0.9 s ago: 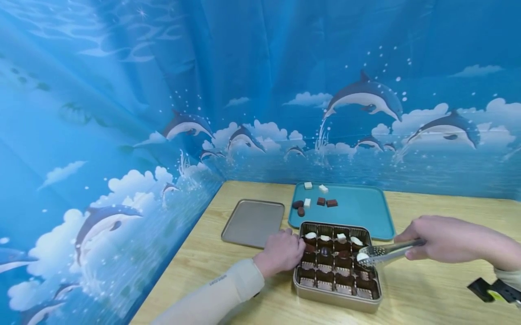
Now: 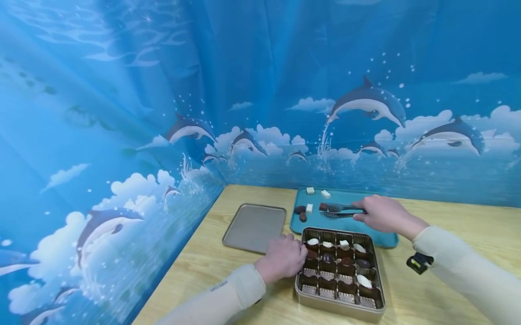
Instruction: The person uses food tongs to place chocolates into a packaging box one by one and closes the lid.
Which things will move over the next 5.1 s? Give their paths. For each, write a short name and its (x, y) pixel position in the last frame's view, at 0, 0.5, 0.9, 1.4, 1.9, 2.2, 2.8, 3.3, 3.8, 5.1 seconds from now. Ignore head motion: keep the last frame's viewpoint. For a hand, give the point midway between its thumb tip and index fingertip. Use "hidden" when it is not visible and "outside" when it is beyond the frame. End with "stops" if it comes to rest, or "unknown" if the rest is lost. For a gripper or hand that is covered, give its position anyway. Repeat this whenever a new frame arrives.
metal food tongs: (344, 211) (325, 205) (322, 205) (328, 203) (346, 218) (360, 239) (357, 225) (345, 194) (339, 194) (343, 201)
white square chocolate: (309, 208) (309, 208) (309, 205) (314, 204) (325, 220) (336, 244) (347, 277) stops
right hand: (351, 213) (332, 204) (328, 203) (335, 202) (354, 217) (368, 238) (365, 226) (352, 198) (344, 196) (350, 204)

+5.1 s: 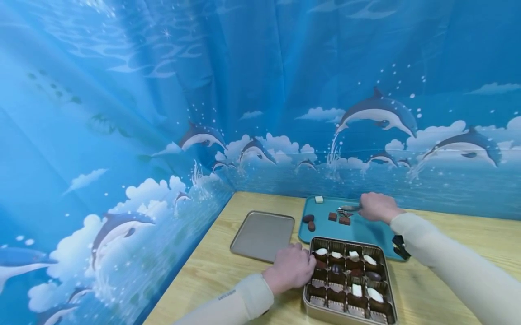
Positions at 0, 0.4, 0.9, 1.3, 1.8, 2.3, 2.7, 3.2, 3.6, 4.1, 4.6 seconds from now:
metal food tongs: (353, 209) (352, 206) (357, 226) (358, 253) (352, 232) (339, 207) (335, 201) (328, 198) (326, 199) (333, 200) (339, 223)
white square chocolate: (340, 210) (337, 207) (335, 227) (332, 258) (337, 282) stops
white square chocolate: (319, 199) (319, 199) (319, 199) (319, 199) (319, 199) (319, 199) (319, 199) (317, 197) (316, 199) (319, 201) (320, 225)
right hand: (360, 213) (358, 209) (364, 227) (365, 254) (356, 234) (344, 208) (339, 201) (333, 203) (333, 202) (338, 203) (346, 225)

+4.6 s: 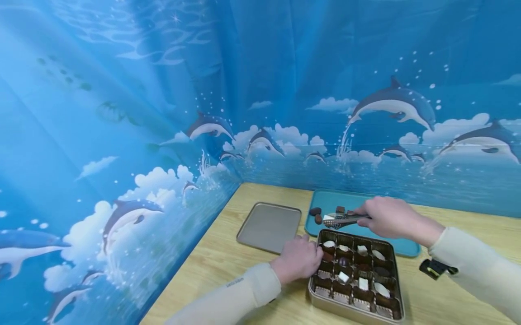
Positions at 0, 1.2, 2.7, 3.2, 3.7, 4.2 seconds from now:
metal food tongs: (348, 218) (369, 222) (379, 221) (406, 243) (423, 285) (402, 250)
white square chocolate: (328, 219) (324, 272) stops
brown square chocolate: (352, 214) (352, 214) (355, 219) (367, 239) (379, 286) (384, 307)
right hand: (355, 220) (376, 224) (389, 223) (412, 248) (434, 288) (408, 253)

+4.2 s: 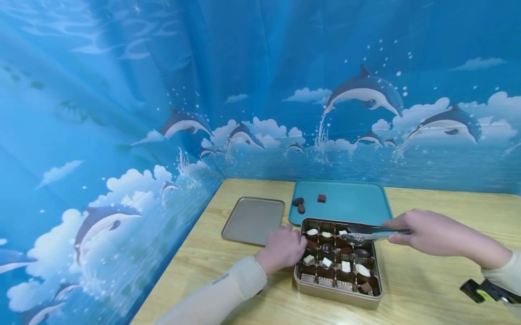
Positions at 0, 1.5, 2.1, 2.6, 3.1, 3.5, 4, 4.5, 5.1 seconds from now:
metal food tongs: (377, 232) (340, 200) (354, 211) (368, 241) (366, 250) (344, 215) (319, 206) (316, 207) (322, 207)
brown square chocolate: (322, 199) (323, 201) (331, 212) (339, 246) (343, 285) stops
right hand: (383, 235) (346, 201) (363, 211) (376, 242) (373, 250) (349, 217) (324, 207) (319, 208) (328, 208)

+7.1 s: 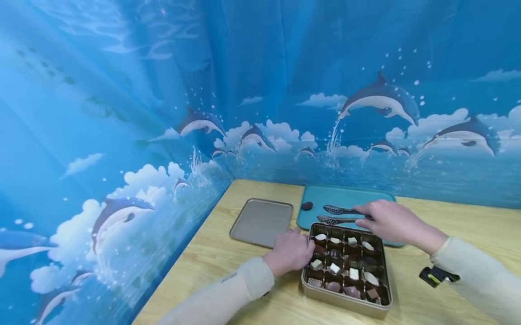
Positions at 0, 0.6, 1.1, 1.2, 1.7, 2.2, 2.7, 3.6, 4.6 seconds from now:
metal food tongs: (344, 216) (324, 204) (320, 201) (320, 201) (323, 201) (334, 205) (351, 211) (347, 210) (339, 260)
dark oval chocolate: (307, 206) (307, 206) (306, 204) (306, 203) (306, 203) (318, 209) (328, 216) (330, 211) (316, 281)
right hand: (352, 217) (330, 204) (326, 202) (327, 202) (331, 201) (342, 205) (358, 212) (353, 209) (348, 258)

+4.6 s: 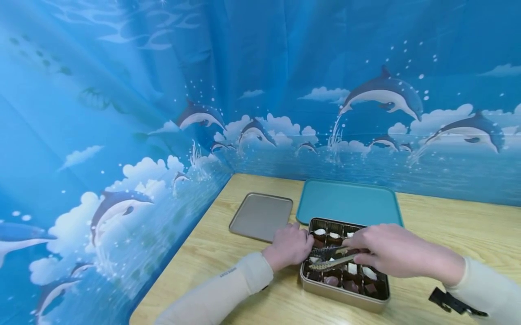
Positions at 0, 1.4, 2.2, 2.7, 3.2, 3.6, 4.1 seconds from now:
metal food tongs: (339, 256) (395, 225) stops
square metal tin lid: (261, 217) (262, 216) (262, 204) (285, 191) (332, 232) (350, 255) (347, 257)
left hand: (307, 237) (284, 240) (268, 211) (268, 183) (300, 192) (318, 205) (315, 215)
right hand: (347, 254) (401, 230) (400, 220) (382, 218) (377, 207) (383, 218) (374, 226)

